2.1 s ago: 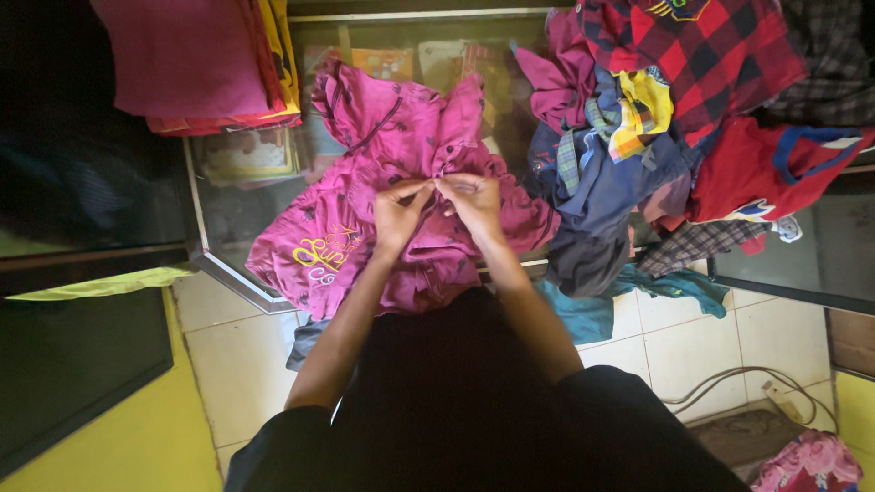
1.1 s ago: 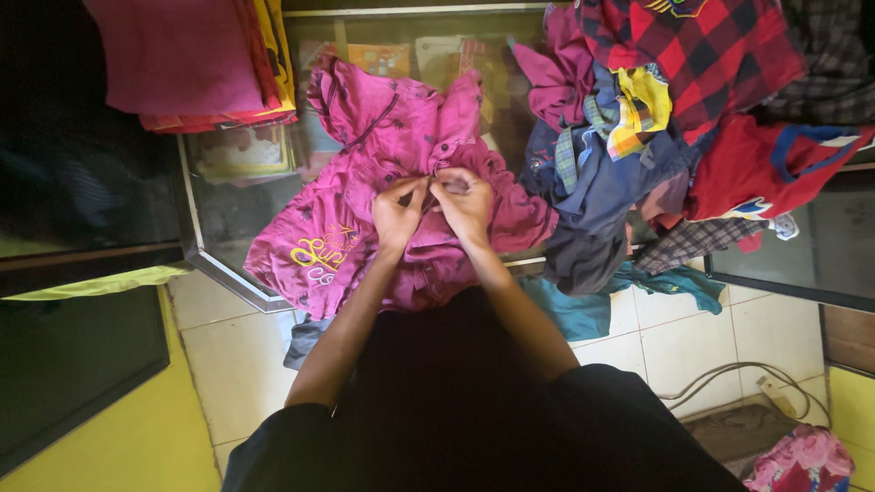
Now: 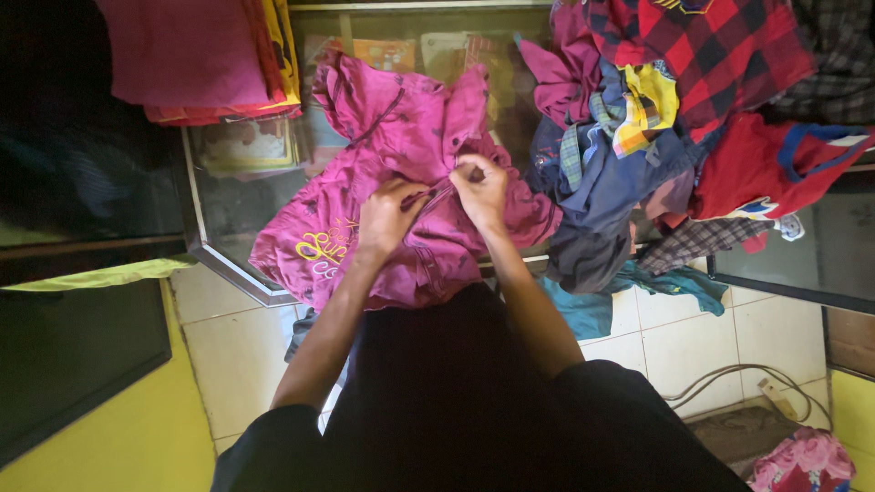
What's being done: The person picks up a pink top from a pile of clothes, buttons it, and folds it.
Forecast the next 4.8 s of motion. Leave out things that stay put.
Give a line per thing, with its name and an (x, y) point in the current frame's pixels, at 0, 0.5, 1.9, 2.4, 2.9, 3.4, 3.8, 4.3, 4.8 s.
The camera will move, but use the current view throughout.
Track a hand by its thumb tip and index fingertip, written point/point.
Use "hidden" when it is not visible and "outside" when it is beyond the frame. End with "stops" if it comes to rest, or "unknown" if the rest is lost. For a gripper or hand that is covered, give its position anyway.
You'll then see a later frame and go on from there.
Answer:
pink button-up top: (412, 201) (410, 204) (417, 189) (419, 187) (419, 189) (416, 189) (419, 187) stops
left hand: (427, 196)/(425, 186) (420, 182)/(417, 177) (429, 162)/(430, 160) (433, 171)/(435, 166) (433, 177)/(434, 170) (434, 180)/(434, 181) (436, 177)/(435, 177) (432, 177)/(439, 177) (436, 185)/(442, 182)
right hand: (453, 170)/(455, 160) (443, 171)/(459, 163) (466, 168)/(465, 170) (458, 178)/(457, 180) (459, 186)/(463, 181) (445, 184)/(450, 188) (446, 182)/(450, 175) (449, 185)/(457, 179) (460, 186)/(463, 178)

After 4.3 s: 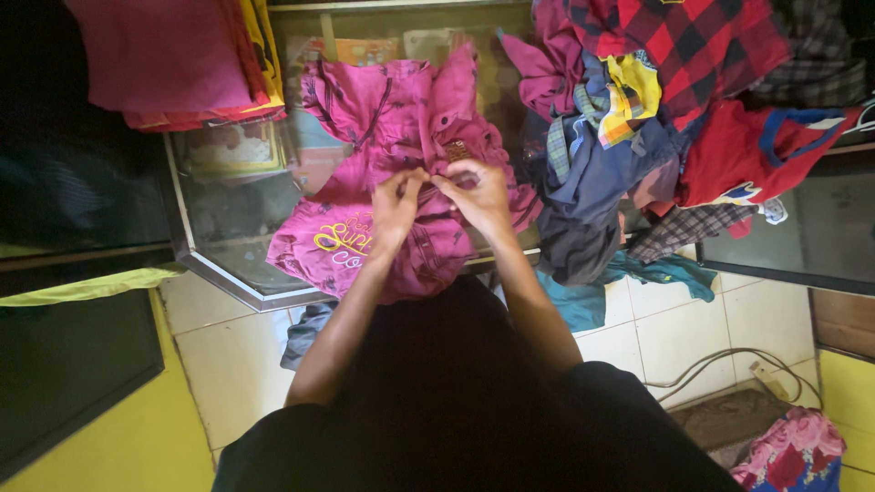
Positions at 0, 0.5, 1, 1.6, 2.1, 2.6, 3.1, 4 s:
left hand: (419, 175)/(426, 174) (424, 182)/(430, 179) (432, 211)/(429, 187) (394, 191)/(398, 175) (421, 213)/(409, 185) (417, 210)/(407, 203) (408, 199)/(401, 193) (409, 196)/(409, 189)
right hand: (437, 182)/(444, 175) (448, 182)/(451, 174) (458, 179)/(455, 166) (424, 215)/(438, 188) (468, 186)/(474, 189) (430, 215)/(442, 212) (424, 214)/(437, 213) (437, 204)/(437, 205)

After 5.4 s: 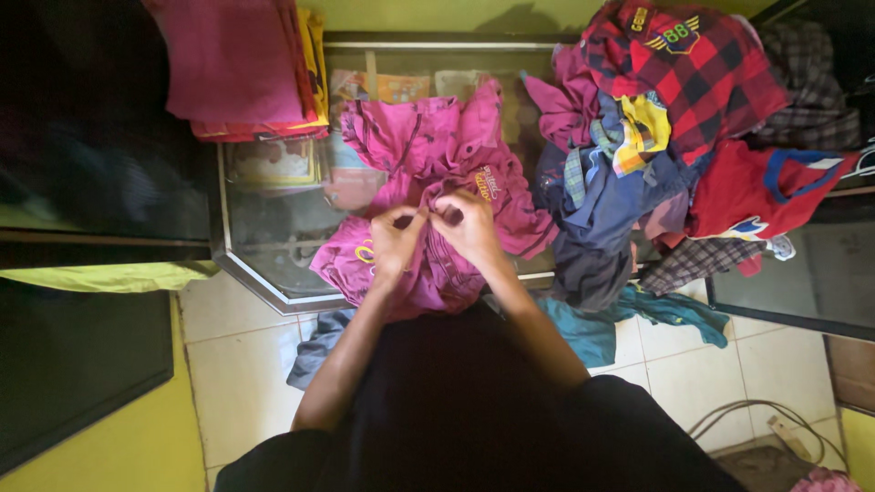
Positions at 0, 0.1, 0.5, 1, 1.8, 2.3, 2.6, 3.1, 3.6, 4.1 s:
left hand: (424, 210)/(422, 212) (425, 209)/(423, 210) (430, 208)/(427, 210) (432, 212)/(430, 209) (418, 230)/(422, 214) (428, 231)/(421, 224) (420, 228)/(418, 220) (430, 237)/(428, 219) (433, 234)/(433, 224) (439, 231)/(439, 223)
right hand: (431, 218)/(437, 207) (432, 216)/(438, 205) (435, 214)/(437, 198) (440, 214)/(438, 202) (450, 197)/(458, 176) (443, 237)/(451, 233) (445, 237)/(448, 233) (466, 237)/(464, 225) (461, 227)/(463, 221) (450, 223)/(452, 218)

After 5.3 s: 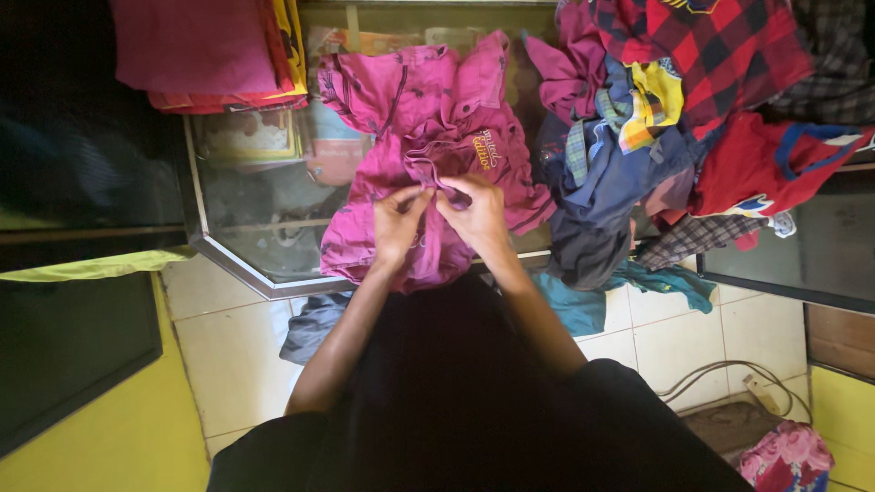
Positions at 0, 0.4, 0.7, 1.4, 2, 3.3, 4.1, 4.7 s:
pink button-up top: (433, 167) (434, 169) (431, 169) (417, 176) (399, 190) (417, 205) (416, 213) (417, 203)
left hand: (429, 194)/(431, 186) (433, 198)/(436, 190) (432, 205)/(431, 190) (338, 211)/(328, 200) (422, 256)/(408, 235) (439, 128)/(435, 115) (430, 137)/(426, 127) (441, 124)/(438, 119)
right hand: (439, 198)/(441, 178) (446, 193)/(444, 182) (447, 191)/(445, 179) (452, 199)/(455, 162) (479, 191)/(488, 169) (478, 153)/(466, 130) (467, 139)/(476, 131) (467, 131)/(483, 144)

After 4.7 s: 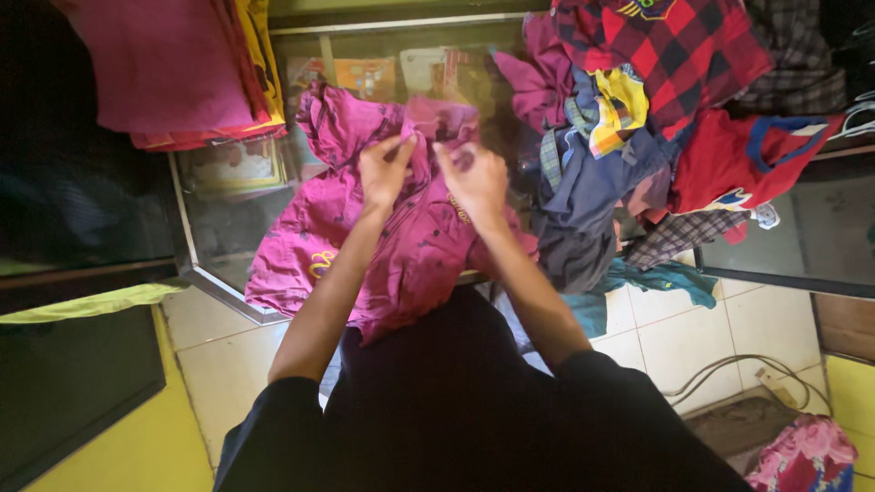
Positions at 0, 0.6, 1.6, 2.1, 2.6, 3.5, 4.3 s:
left hand: (414, 140)/(411, 135) (420, 146)/(419, 142) (423, 159)/(420, 151) (433, 161)/(427, 158) (428, 156)/(430, 157) (422, 159)/(422, 153) (418, 155)/(417, 161)
right hand: (437, 145)/(455, 156) (456, 153)/(454, 149) (446, 169)/(445, 164) (448, 168)/(447, 164) (441, 162)/(441, 157) (433, 158)/(437, 152) (426, 164)/(428, 157)

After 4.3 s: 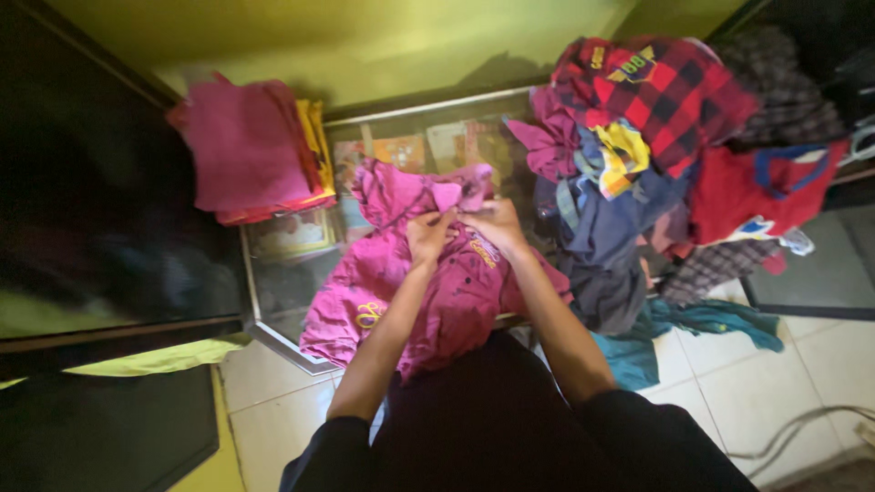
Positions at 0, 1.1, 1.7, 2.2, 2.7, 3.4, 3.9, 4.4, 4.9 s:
pink button-up top: (431, 271) (420, 266) (419, 266) (431, 270) (426, 267) (430, 263) (444, 247) (407, 224) (404, 228)
left hand: (453, 211)/(452, 217) (439, 207)/(437, 213) (436, 211)/(437, 209) (440, 214)/(444, 212) (442, 214)/(445, 211) (419, 238)/(390, 201) (378, 255)/(353, 228) (333, 241)/(317, 234) (320, 223)/(322, 223)
right hand: (461, 218)/(462, 212) (448, 210)/(446, 208) (448, 208)/(449, 205) (451, 209)/(458, 202) (454, 206)/(461, 200) (467, 210)/(455, 194) (475, 159)/(481, 133) (420, 158)/(425, 124) (430, 210)/(419, 196)

